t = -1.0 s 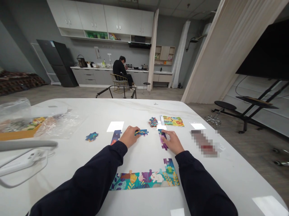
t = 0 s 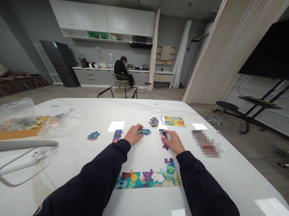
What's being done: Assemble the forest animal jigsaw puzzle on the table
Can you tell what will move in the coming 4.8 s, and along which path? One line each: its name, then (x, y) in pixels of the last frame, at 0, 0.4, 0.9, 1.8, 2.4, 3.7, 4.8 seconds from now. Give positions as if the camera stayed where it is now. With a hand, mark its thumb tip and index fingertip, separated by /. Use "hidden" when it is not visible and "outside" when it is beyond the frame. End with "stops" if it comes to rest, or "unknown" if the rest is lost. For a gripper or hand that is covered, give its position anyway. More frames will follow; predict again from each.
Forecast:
blue puzzle section with yellow streaks: (145, 132) (146, 132) (155, 131) (157, 131) (158, 131) (154, 132) (154, 132)
blue and teal puzzle piece: (93, 135) (93, 135) (93, 135) (93, 135) (93, 135) (92, 135) (132, 152)
left hand: (142, 135)/(143, 129) (146, 135)/(146, 129) (154, 135)/(156, 131) (153, 134)/(158, 134) (153, 137)/(158, 134) (94, 140)/(91, 131) (133, 159)/(135, 145)

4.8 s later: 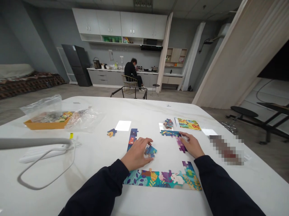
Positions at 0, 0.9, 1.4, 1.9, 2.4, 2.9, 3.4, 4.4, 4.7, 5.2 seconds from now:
blue and teal puzzle piece: (151, 151) (152, 153) (152, 154) (153, 154) (153, 154) (153, 143) (158, 132) stops
left hand: (151, 159)/(153, 144) (150, 159)/(151, 151) (149, 159)/(150, 152) (149, 159)/(152, 152) (150, 159)/(152, 153) (151, 145)/(153, 142) (156, 134)/(160, 133) (156, 137)/(162, 136) (155, 138)/(162, 135) (115, 133)/(116, 127)

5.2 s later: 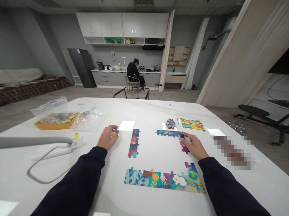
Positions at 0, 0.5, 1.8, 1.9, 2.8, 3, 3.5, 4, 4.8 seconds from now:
blue puzzle piece with orange figure: (114, 133) (114, 133) (120, 132) (123, 134) (152, 132) stops
dark blue puzzle piece: hidden hidden hidden hidden (114, 132) (114, 132) (113, 133) (113, 133) (125, 138)
left hand: (117, 133)/(118, 127) (114, 137)/(114, 129) (119, 137)/(120, 129) (121, 138)/(123, 130) (153, 136)/(156, 133) (153, 136)/(156, 134) (125, 132)/(125, 125) (114, 136)/(110, 130) (124, 144)/(123, 133)

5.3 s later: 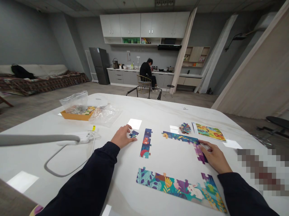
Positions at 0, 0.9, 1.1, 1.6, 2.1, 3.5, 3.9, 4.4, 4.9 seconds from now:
dark blue puzzle piece: (134, 134) (134, 134) (135, 133) (135, 133) (135, 132) (158, 133) stops
left hand: (136, 139)/(132, 130) (132, 138)/(135, 130) (133, 136)/(135, 129) (133, 137)/(135, 129) (134, 137)/(135, 128) (159, 136)/(161, 135) (156, 138)/(158, 126) (148, 136)/(149, 129) (148, 139)/(149, 131)

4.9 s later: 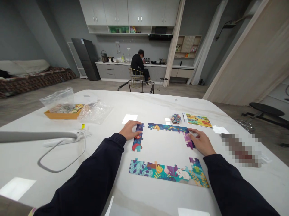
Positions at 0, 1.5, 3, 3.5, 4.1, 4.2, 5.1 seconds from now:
puzzle strip with red fox: (138, 137) (138, 143) stops
left hand: (141, 132)/(141, 124) (142, 136)/(143, 129) (139, 154)/(143, 139) (138, 159)/(143, 140) (137, 163)/(143, 139) unknown
right hand: (189, 133)/(189, 129) (191, 131)/(192, 126) (141, 174)/(139, 163) (140, 173)/(140, 166) (141, 173)/(138, 164) (140, 173)/(136, 163) (139, 173)/(135, 164)

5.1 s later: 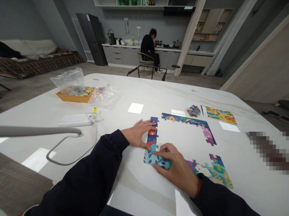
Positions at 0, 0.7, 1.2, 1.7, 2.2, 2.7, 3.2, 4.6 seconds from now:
purple puzzle corner strip: (208, 133) (208, 133) (208, 133) (208, 133) (208, 133) (209, 134) (210, 136) (208, 140)
blue puzzle piece with orange figure: (172, 118) (172, 118) (172, 118) (172, 118) (172, 118) (172, 118) (172, 120) (168, 123)
dark blue puzzle piece: (165, 116) (165, 116) (165, 116) (165, 116) (165, 116) (165, 116) (164, 118) (160, 121)
left hand: (151, 152)/(159, 130) (154, 158)/(159, 131) (155, 159)/(158, 131) (156, 149)/(160, 129) (176, 183)/(189, 158) (175, 163)/(179, 145) (167, 124)/(169, 114) (164, 124)/(166, 117)
right hand: (155, 164)/(151, 154) (156, 165)/(156, 159) (157, 167)/(154, 160) (221, 129)/(218, 128) (211, 135)/(205, 125) (211, 136)/(205, 127) (208, 134)/(204, 125) (203, 137)/(199, 129)

